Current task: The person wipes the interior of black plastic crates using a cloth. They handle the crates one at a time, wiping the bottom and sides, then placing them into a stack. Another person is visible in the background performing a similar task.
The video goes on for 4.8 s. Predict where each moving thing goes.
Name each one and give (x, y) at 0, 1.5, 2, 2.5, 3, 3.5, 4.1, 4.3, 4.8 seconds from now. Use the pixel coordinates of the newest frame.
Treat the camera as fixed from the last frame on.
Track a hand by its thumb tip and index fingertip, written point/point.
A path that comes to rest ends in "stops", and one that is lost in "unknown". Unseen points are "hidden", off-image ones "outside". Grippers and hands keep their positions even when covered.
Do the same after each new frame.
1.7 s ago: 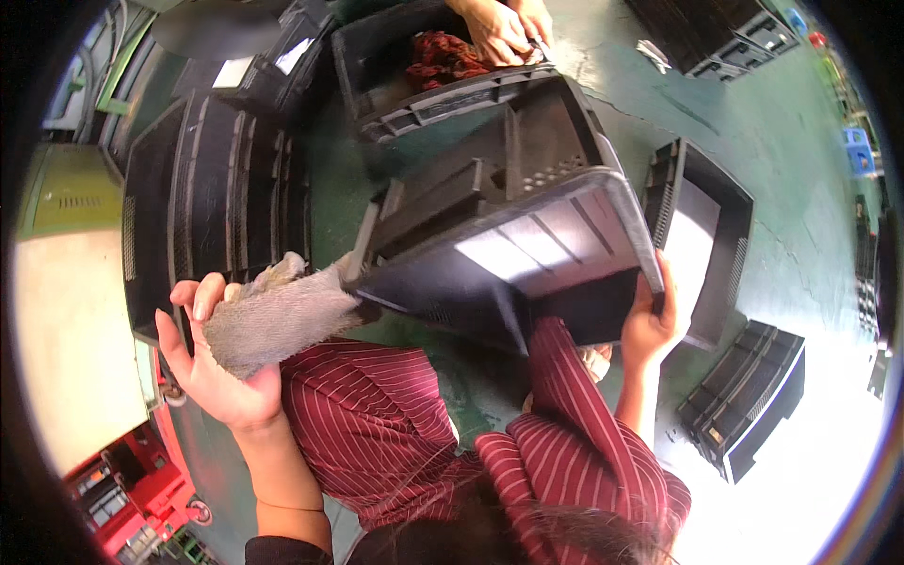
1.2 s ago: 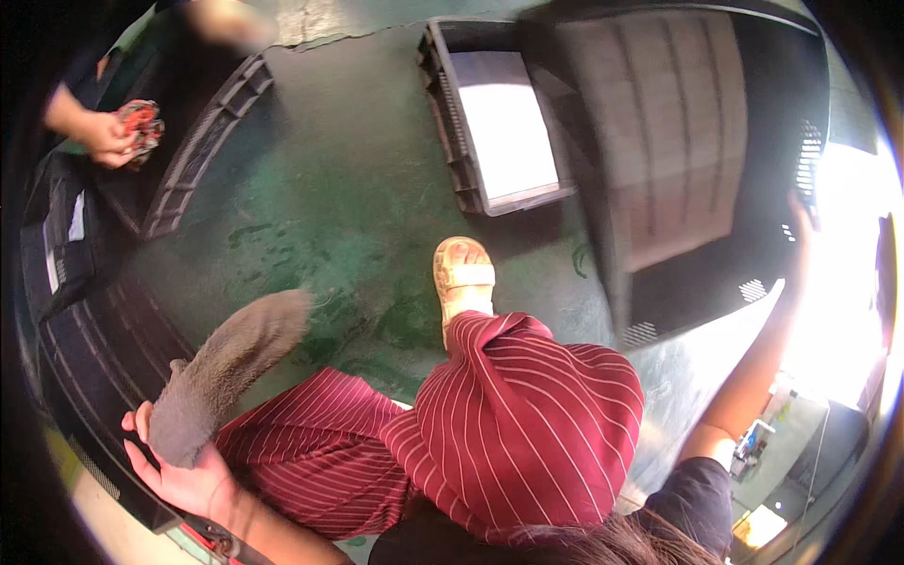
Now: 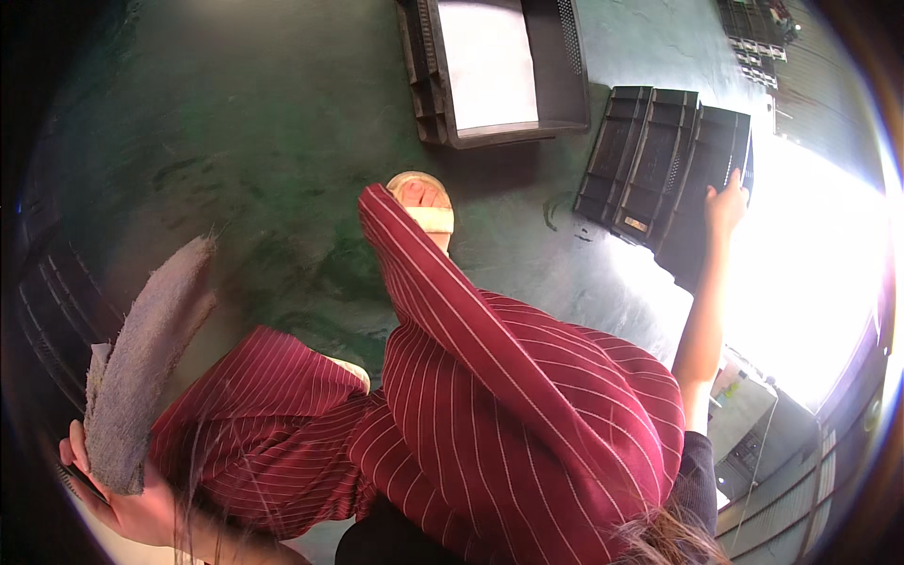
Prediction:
black plastic crate: (710, 191) (773, 211) stops
grey cloth: (141, 360) (287, 224) (310, 333) (180, 392) (200, 407) (233, 446) (201, 462) (198, 471) (216, 467)
printed paper sheet: (487, 64) (487, 64) (487, 64) (488, 39) outside hidden (119, 60) (117, 102) hidden
black plastic crate: (149, 104) (149, 104) (149, 104) (149, 104) (149, 104) (149, 104) (149, 104) (149, 104) (128, 112)
left hand: (82, 471)/(58, 417) (244, 437)/(180, 363) (316, 373)/(259, 280) (191, 468)/(163, 395) (217, 491)/(160, 415) (281, 514)/(242, 452) (270, 544)/(219, 476) (267, 550)/(220, 501) (296, 539)/(240, 502)
right hand: (713, 189)/(736, 170) (293, 189)/(263, 196) (417, 374)/(272, 327) (468, 123)/(454, 58) (622, 21)/outside unknown

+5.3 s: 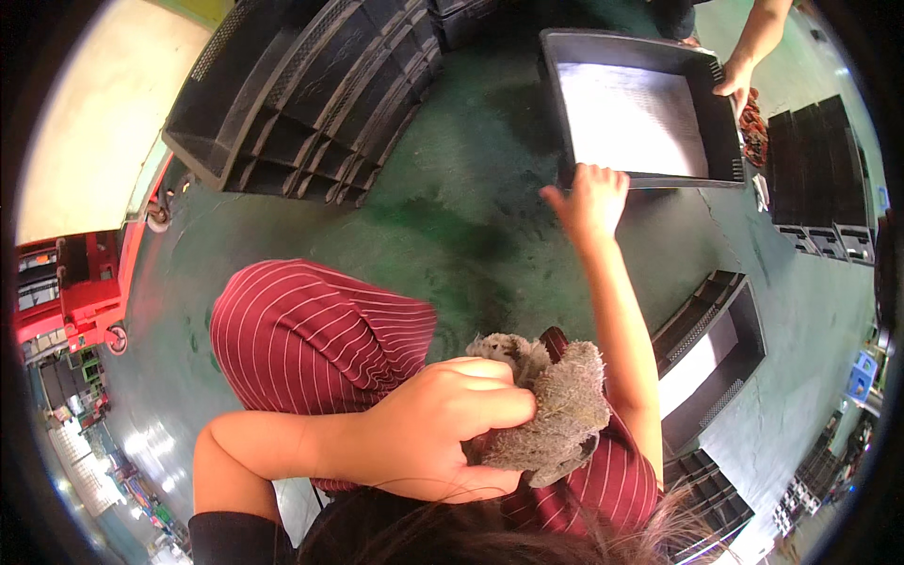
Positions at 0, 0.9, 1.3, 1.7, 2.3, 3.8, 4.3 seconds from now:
grey cloth: (548, 407) (604, 301) (573, 314) (665, 322) (666, 381) (677, 399) (684, 408)
black plastic crate: (643, 113) outside stops
black plastic crate: (243, 82) (243, 82) (227, 65) (244, 173) (611, 239) (641, 241) (718, 226)
left hand: (511, 474)/(488, 433) (274, 152)/(239, 124) (84, 132)/(96, 154) unknown
right hand: (552, 195)/(586, 168) (627, 310)/(594, 278) (585, 331)/(580, 270) (678, 342)/(676, 314) (673, 399)/(672, 377) (684, 416)/(686, 401) (692, 419)/(694, 407)

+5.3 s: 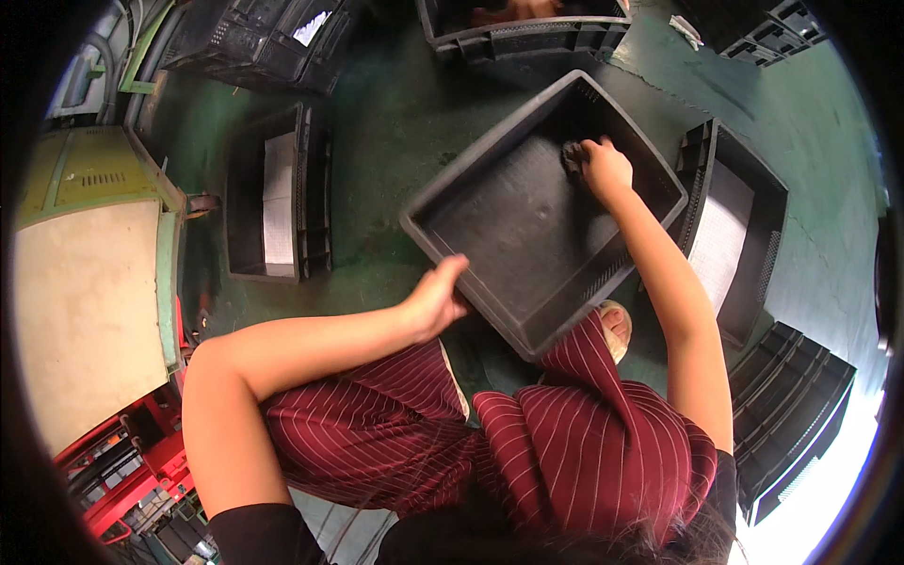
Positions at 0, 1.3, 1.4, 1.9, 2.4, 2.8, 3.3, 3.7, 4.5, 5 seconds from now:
grey cloth: (575, 157) (537, 178) (529, 188) (517, 203) (500, 266) (508, 284) (526, 296) (533, 307) (497, 278) (499, 277)
black plastic crate: (544, 212) (568, 225) stops
left hand: (466, 256)/(476, 264) (504, 195)/(492, 191) (503, 196)/(491, 192) (497, 195)/(489, 194) (500, 199)/(493, 200) stops
right hand: (588, 160)/(585, 146) (534, 194)/(547, 174) (519, 210)/(537, 178) (533, 221)/(524, 200) (502, 257)/(507, 235) (486, 277)/(477, 259) (512, 299)/(522, 293) (530, 312)/(548, 316) (484, 282)/(477, 267) (475, 278)/(467, 264)

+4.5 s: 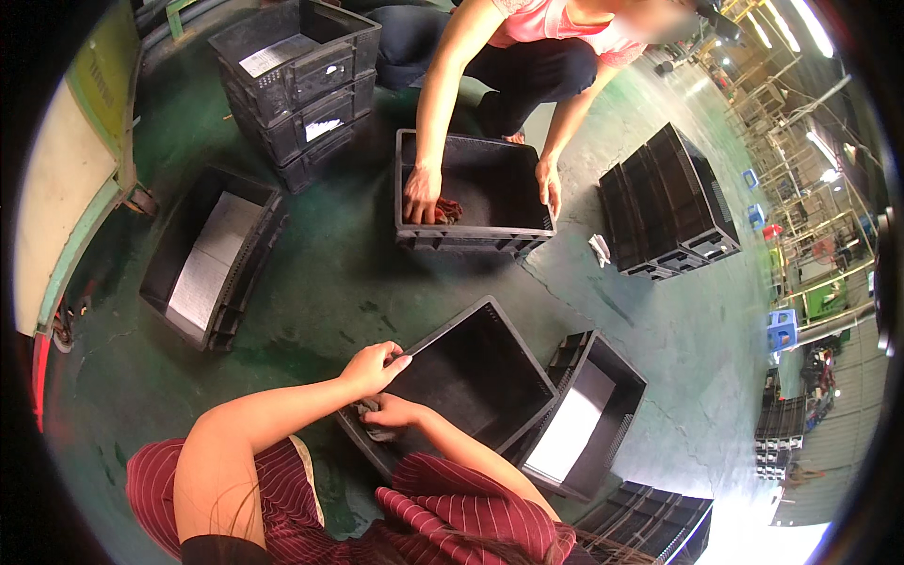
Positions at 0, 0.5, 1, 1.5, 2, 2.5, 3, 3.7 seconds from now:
right hand: (363, 419)/(358, 403) (357, 413)/(350, 398) (354, 407)/(366, 399) (355, 408)/(367, 400) (356, 407)/(366, 397) (355, 413)/(365, 409) (378, 408)/(376, 402) (360, 416)/(358, 407)

